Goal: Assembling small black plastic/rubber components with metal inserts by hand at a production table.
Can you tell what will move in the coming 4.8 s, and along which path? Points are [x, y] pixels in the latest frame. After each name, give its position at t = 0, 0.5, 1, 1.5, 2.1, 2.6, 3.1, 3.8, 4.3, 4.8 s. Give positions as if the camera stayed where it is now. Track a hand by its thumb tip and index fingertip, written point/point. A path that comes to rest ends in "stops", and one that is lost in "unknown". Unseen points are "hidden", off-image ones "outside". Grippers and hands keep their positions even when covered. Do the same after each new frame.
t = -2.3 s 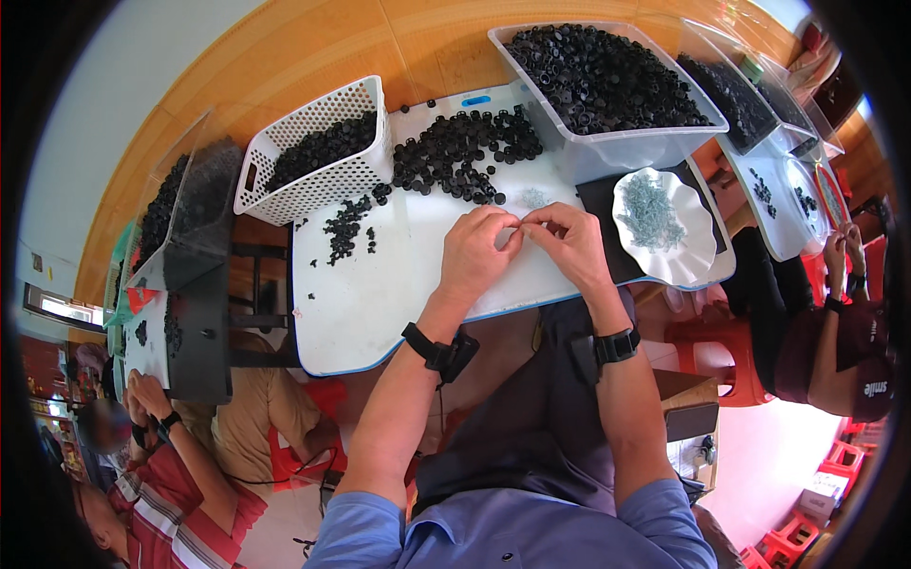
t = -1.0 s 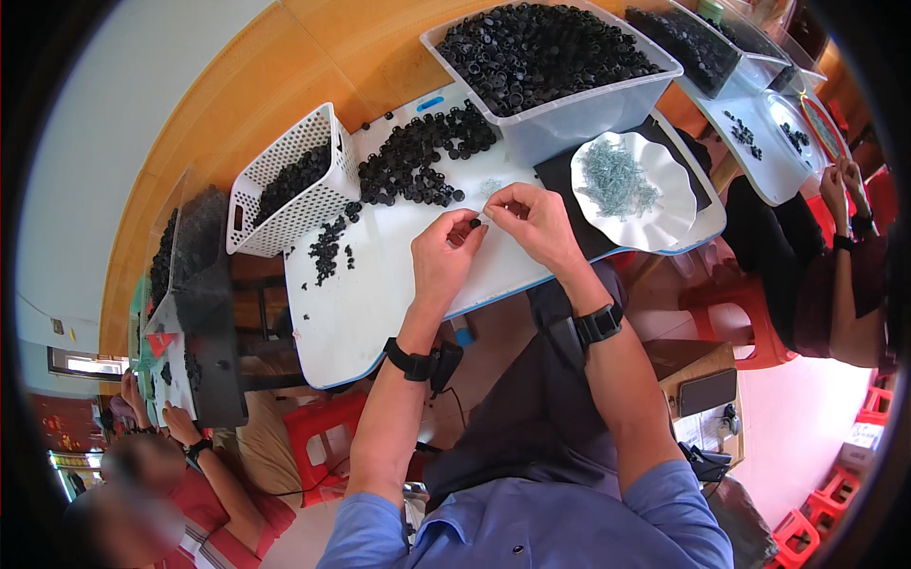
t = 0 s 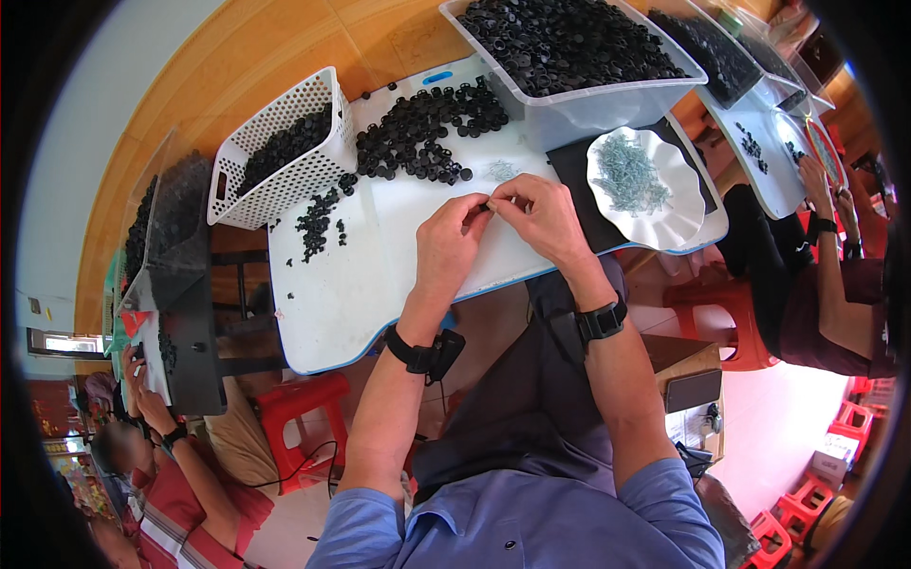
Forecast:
small black plastic insert: [484, 208] [486, 206] [491, 208] [485, 201] [506, 183] [502, 180] [491, 199] hidden hidden hidden
round black plastic cap: hidden hidden [467, 174] [467, 174] [467, 174] [464, 175] [473, 208] stops
left hand: [488, 212]/[482, 194] [489, 213]/[482, 195] [491, 214]/[483, 199] [484, 211]/[477, 198] [476, 203]/[471, 182] [456, 186]/[466, 166] [468, 219]/[467, 198] [473, 222]/[473, 200] [479, 220]/[472, 203] [483, 223]/[472, 207]
right hand: [496, 203]/[499, 197] [498, 201]/[501, 198] [498, 204]/[504, 200] [502, 203]/[502, 192] [510, 189]/[507, 179] [505, 189]/[505, 175] [496, 206]/[497, 192] [489, 211]/[488, 201] stops

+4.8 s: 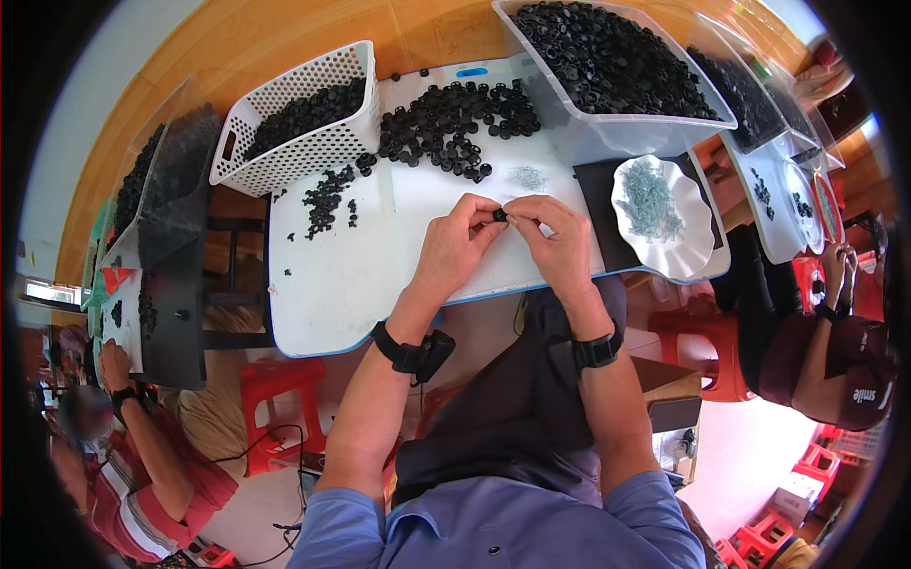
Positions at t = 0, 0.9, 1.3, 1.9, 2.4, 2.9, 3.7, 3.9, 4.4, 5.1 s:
round black plastic cap: [500, 215] [497, 212] [490, 206] [487, 204] [482, 201] hidden hidden hidden hidden hidden
small metal spring: hidden hidden hidden hidden hidden hidden hidden [524, 191] [509, 198] [506, 205]
small black plastic insert: hidden hidden hidden hidden hidden hidden [433, 165] [447, 178] [490, 200] [500, 207]
left hand: [501, 226]/[492, 208] [495, 222]/[493, 203] [492, 217]/[494, 205] [491, 214]/[494, 201] [491, 209]/[488, 194] [340, 88]/[331, 68] [436, 175]/[434, 158] [451, 186]/[446, 170] [494, 210]/[487, 190] [506, 217]/[498, 201]
right hand: [516, 216]/[511, 208] [507, 220]/[504, 208] [524, 208]/[522, 196] [524, 204]/[524, 193] [520, 199]/[519, 193] [538, 191]/[539, 180] [532, 197]/[536, 191] [528, 199]/[531, 193] [518, 201]/[516, 193] [514, 207]/[512, 199]

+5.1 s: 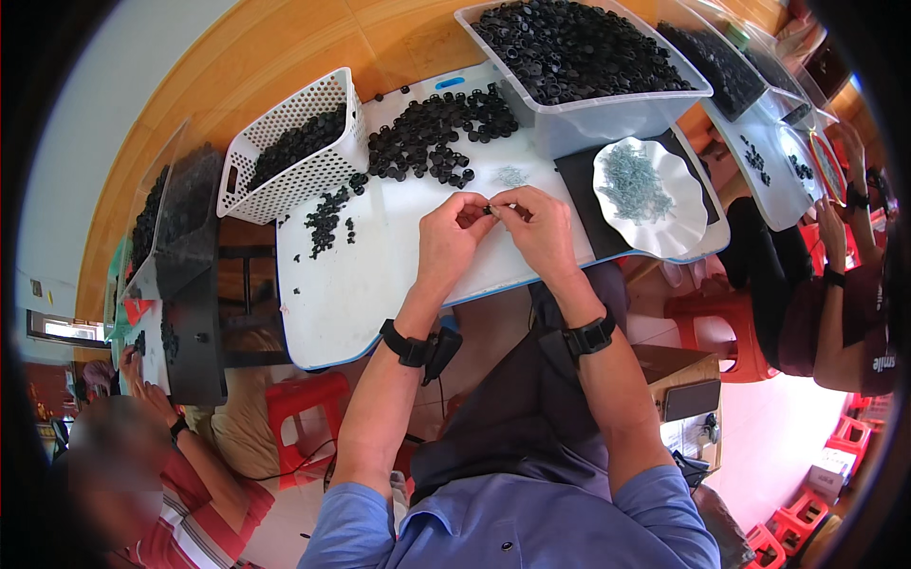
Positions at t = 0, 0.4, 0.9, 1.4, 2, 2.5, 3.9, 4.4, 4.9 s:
small black plastic insert: [487, 209] [486, 208] [486, 204] [493, 205] [504, 194] [505, 193] [503, 196] [491, 206] [489, 210]
round black plastic cap: hidden hidden hidden hidden [462, 192] [464, 189] [465, 200] [476, 213] [479, 214]
left hand: [494, 218]/[485, 204] [491, 216]/[484, 201] [486, 211]/[479, 200] [491, 218]/[487, 201] [448, 199]/[466, 182] [465, 201]/[465, 180] [467, 212]/[460, 191] [483, 221]/[472, 201] [484, 224]/[477, 203]

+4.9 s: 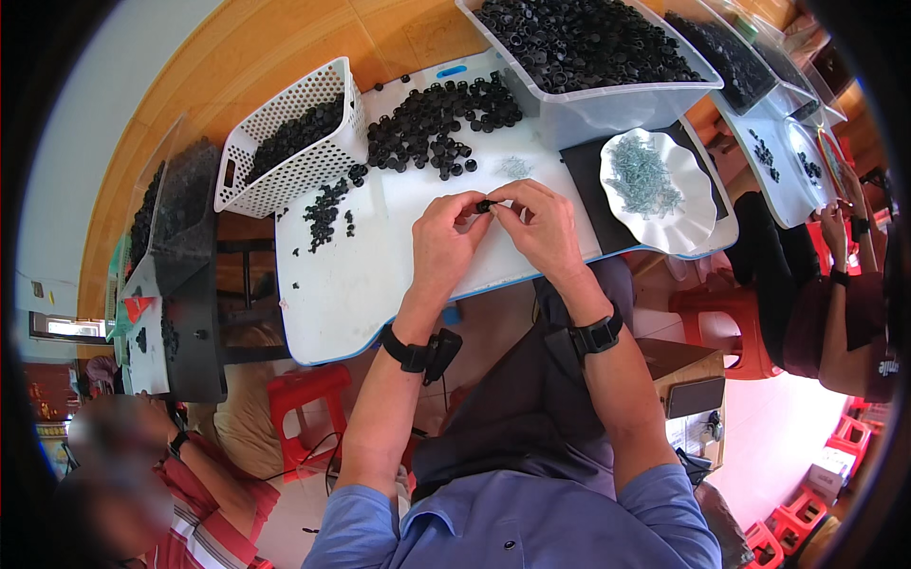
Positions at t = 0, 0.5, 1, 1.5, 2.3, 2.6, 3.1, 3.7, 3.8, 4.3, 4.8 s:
round black plastic cap: [483, 206] [485, 205] [488, 203] [489, 204] [481, 211] [480, 205] [472, 199] [447, 189] hidden hidden hidden
left hand: [487, 217]/[480, 195] [487, 216]/[479, 191] [489, 217]/[483, 190] [491, 215]/[483, 193] [486, 219]/[482, 198] [486, 211]/[486, 200] [474, 206]/[474, 195] [452, 197]/[448, 188] [397, 168]/[393, 159] [439, 182]/[427, 169] [484, 202]/[475, 188]
right hand: [498, 207]/[493, 197] [502, 206]/[497, 197] [501, 206]/[500, 197] [503, 203]/[501, 196] [498, 215]/[490, 206] [495, 212]/[489, 200] [519, 197]/[521, 189] [531, 187]/[528, 181] [527, 189]/[527, 183] [517, 185]/[522, 179] [513, 189]/[512, 183]

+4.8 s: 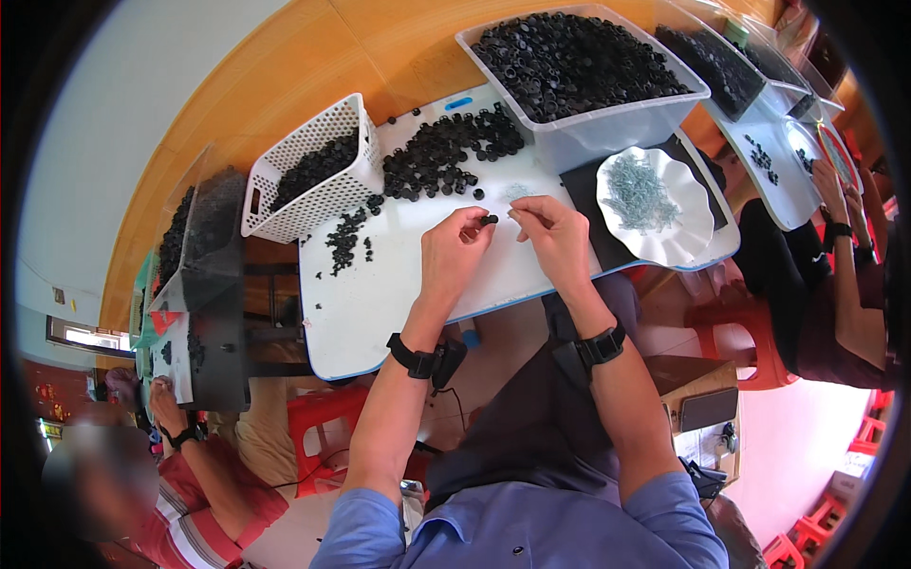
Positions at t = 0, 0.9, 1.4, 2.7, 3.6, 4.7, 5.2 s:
small black plastic insert: [490, 219] [497, 228] [498, 228] [497, 224] [542, 193] [528, 197] [526, 198]
round black plastic cap: [478, 193] [478, 193] [478, 193] [478, 193] [478, 193] [483, 205] [494, 229]
left hand: [491, 228]/[482, 215] [502, 236]/[495, 222] [504, 237]/[496, 222] [500, 232]/[492, 217] [478, 221]/[471, 207] [482, 216]/[477, 194] [495, 240]/[491, 223]
right hand: [516, 214]/[515, 208] [509, 223]/[508, 218] [510, 226]/[507, 218] [510, 227]/[505, 214] [543, 200]/[543, 185] [528, 207]/[531, 194] [527, 208]/[529, 196]

